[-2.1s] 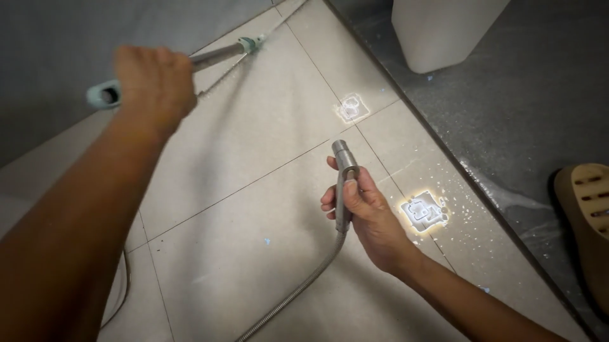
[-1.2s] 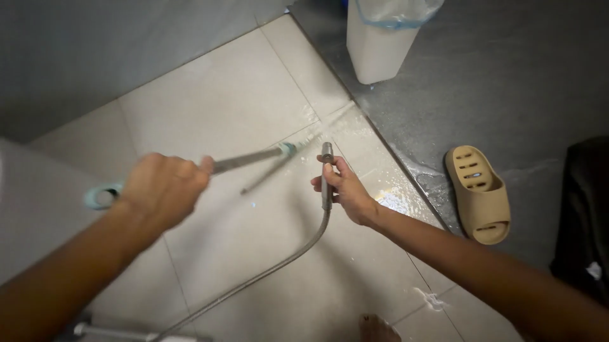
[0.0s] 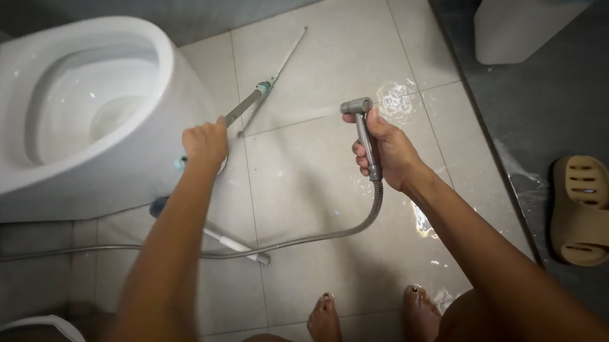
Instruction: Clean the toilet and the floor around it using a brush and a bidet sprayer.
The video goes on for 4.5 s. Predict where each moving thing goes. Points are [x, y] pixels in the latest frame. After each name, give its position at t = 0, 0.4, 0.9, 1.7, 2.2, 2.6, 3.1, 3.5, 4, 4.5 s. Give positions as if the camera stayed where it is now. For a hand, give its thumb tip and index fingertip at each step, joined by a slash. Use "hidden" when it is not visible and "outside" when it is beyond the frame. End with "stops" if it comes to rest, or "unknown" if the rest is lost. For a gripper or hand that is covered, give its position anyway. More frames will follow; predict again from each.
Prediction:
floor squeegee with metal and mint-green handle: [244, 105] [245, 196] [238, 123] [268, 192] [243, 95] [228, 104] [279, 79] [364, 24] [373, 44] [379, 138]
metal bidet sprayer with hose: [365, 136] [360, 129] [371, 121] [366, 127] [393, 116] [411, 112] [418, 119] [431, 117] [433, 116] [432, 126]
left hand: [217, 135]/[217, 130] [184, 238]/[203, 209] [183, 163]/[203, 136] [206, 217]/[223, 189] [220, 132]/[219, 129] [230, 135]/[226, 138] [288, 113]/[286, 114] [370, 58]/[370, 60] [348, 85]/[343, 89] [336, 180]/[339, 163]
right hand: [375, 105]/[345, 119] [369, 96]/[334, 116] [389, 89]/[349, 102] [373, 89]/[339, 111] [418, 89]/[375, 106] [446, 91]/[401, 102] [449, 98]/[411, 102] [459, 97]/[419, 104] [460, 96]/[422, 102] [459, 96]/[420, 114]

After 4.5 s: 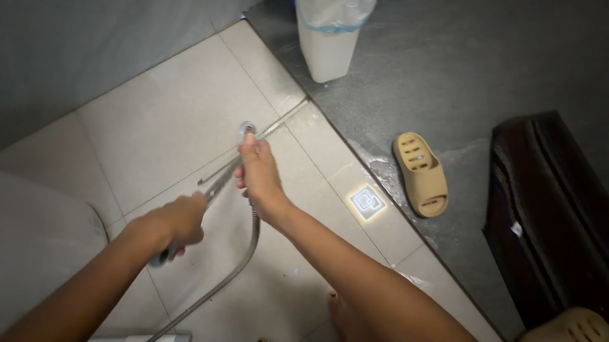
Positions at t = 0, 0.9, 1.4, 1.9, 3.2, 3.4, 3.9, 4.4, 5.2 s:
floor squeegee with metal and mint-green handle: [223, 179] [177, 187] [170, 147] [187, 208] outside outside outside outside outside
metal bidet sprayer with hose: [249, 160] [242, 173] [232, 174] [233, 162] [129, 223] [104, 241] [85, 242] [70, 244] [45, 283]
left hand: [191, 228]/[196, 211] [130, 218]/[135, 212] [152, 166]/[152, 159] [131, 230]/[139, 227] outside outside outside outside outside
right hand: [252, 134]/[242, 152] [239, 143]/[233, 163] [230, 144]/[223, 164] [229, 136]/[224, 156] [111, 193]/[112, 230] [84, 214]/[90, 250] [63, 214]/[71, 246] [38, 222]/[57, 248] [12, 268]/[32, 291]

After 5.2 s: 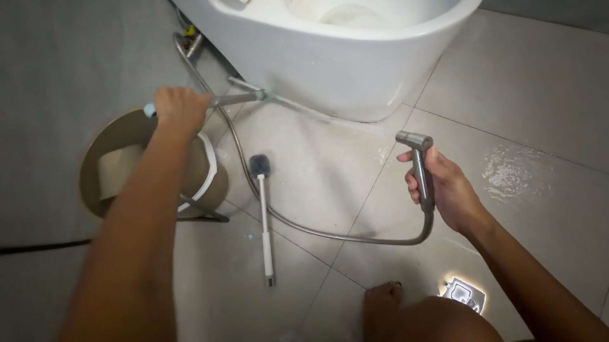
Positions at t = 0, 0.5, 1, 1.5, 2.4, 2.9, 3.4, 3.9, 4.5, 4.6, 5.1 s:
floor squeegee with metal and mint-green handle: [234, 99] [232, 123] [225, 152] [236, 175] [408, 125] [436, 183] [438, 166] [420, 166] [423, 149] [424, 146] [434, 137]
metal bidet sprayer with hose: [422, 171] [408, 161] [415, 153] [427, 166] [540, 182] [550, 193] [540, 162] [501, 134] [498, 137] [501, 138] [528, 144]
toilet brush with white handle and dark head: [265, 222] [265, 222] [265, 222] [256, 239] [292, 215] [310, 203] stops
left hand: [197, 111]/[203, 109] [195, 143]/[199, 138] [193, 174]/[195, 165] [201, 185]/[202, 180] [385, 147]/[385, 145] [387, 211]/[390, 207] [401, 187]/[394, 190] [391, 189]/[389, 193] [409, 158]/[400, 156] [412, 151]/[401, 149] [410, 143]/[396, 143]
right hand: [434, 145]/[401, 161] [419, 139]/[389, 151] [430, 131]/[395, 138] [445, 139]/[407, 145] [573, 156]/[528, 155] [588, 166]/[535, 165] [568, 137]/[515, 137] [516, 107]/[477, 112] [518, 107]/[472, 114] [521, 106]/[474, 114] [564, 114]/[503, 118]

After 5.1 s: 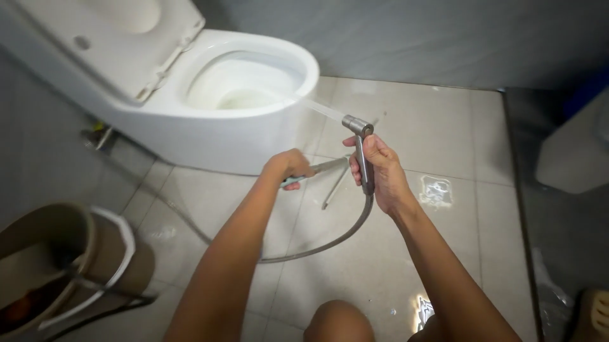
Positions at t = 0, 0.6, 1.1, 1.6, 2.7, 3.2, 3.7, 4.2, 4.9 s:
floor squeegee with metal and mint-green handle: [327, 165] [306, 140] [351, 129] [402, 144] [410, 195] [394, 268] [374, 161] [329, 180] [285, 192]
metal bidet sprayer with hose: [364, 156] [432, 185] [439, 179] [454, 181] [471, 184] [452, 184] [441, 181] [425, 192] [402, 188]
left hand: [313, 174]/[304, 177] [310, 164]/[309, 166] [360, 158]/[357, 157] [405, 179]/[396, 167] [374, 206]/[393, 191] [331, 260]/[367, 253] [325, 174]/[340, 159] [290, 196]/[291, 191] [252, 219]/[263, 202]
right hand: [369, 135]/[348, 144] [451, 169]/[426, 170] [449, 164]/[430, 167] [470, 167]/[445, 171] [488, 169]/[458, 177] [468, 167]/[444, 183] [458, 160]/[432, 173] [442, 163]/[417, 179] [409, 159]/[390, 185]

